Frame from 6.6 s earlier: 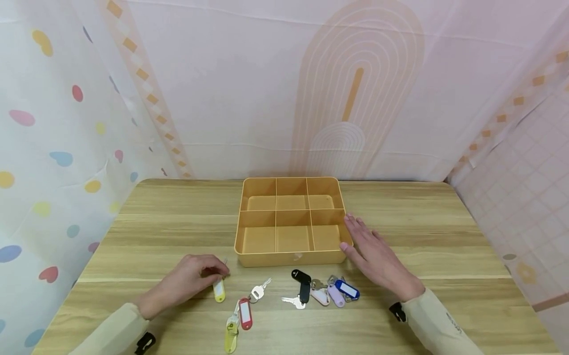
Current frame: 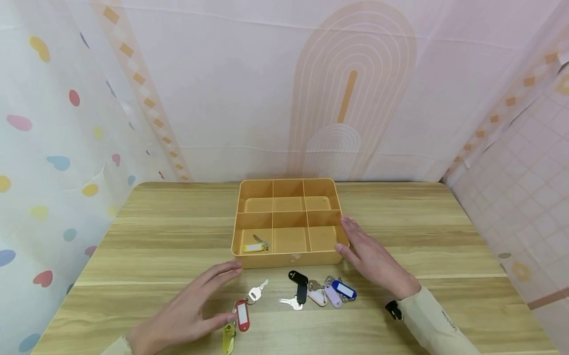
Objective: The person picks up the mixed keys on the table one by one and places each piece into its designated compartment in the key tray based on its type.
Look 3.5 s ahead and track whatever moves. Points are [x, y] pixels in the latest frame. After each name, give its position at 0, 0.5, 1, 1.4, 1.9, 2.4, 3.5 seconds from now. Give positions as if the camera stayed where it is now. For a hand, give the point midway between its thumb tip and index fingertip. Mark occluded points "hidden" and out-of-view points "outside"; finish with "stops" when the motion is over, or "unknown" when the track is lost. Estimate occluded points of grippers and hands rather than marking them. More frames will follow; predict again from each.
key with yellow tag: [229, 336] [229, 336] [229, 337] [231, 337] [225, 330] [222, 311] [232, 261]
left hand: [228, 291] [226, 315] [228, 332] [226, 329] [220, 318] [214, 304] [220, 256]

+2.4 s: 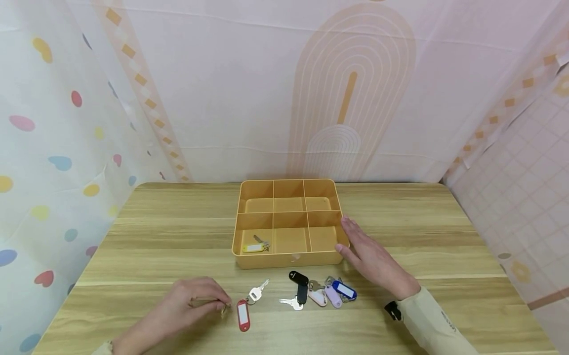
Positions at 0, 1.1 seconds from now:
key with yellow tag: [223, 311] [233, 261]
left hand: [214, 304] [221, 256]

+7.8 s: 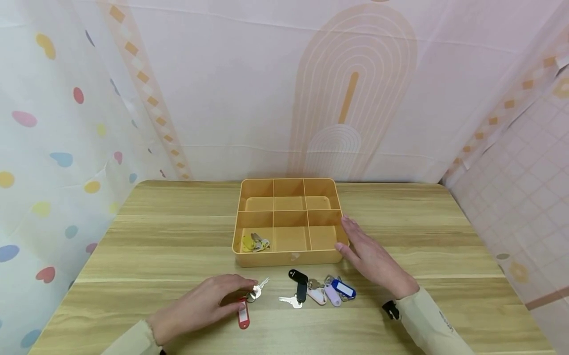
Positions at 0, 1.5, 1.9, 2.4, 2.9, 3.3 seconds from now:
key with red tag: [247, 305] [244, 305] [242, 302] [246, 297] [252, 291] [261, 283]
left hand: [240, 292] [237, 297] [235, 291] [238, 287] [245, 284] [253, 275]

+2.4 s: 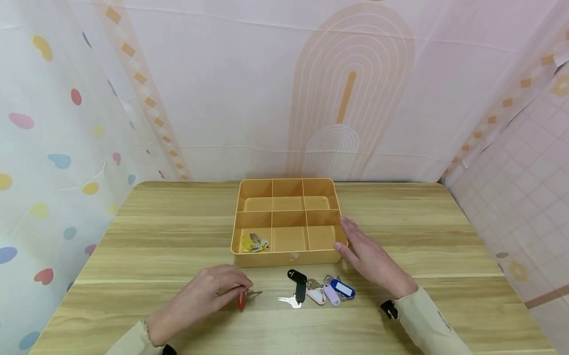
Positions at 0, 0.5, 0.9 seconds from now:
key with red tag: [244, 297] [251, 291] [259, 284]
left hand: [236, 287] [244, 284] [252, 275]

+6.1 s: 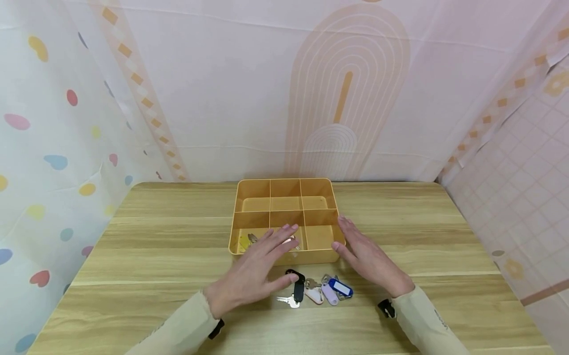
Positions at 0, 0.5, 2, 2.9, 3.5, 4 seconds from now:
left hand: [286, 256] [291, 276] [289, 296] [287, 299] [286, 296] [287, 291]

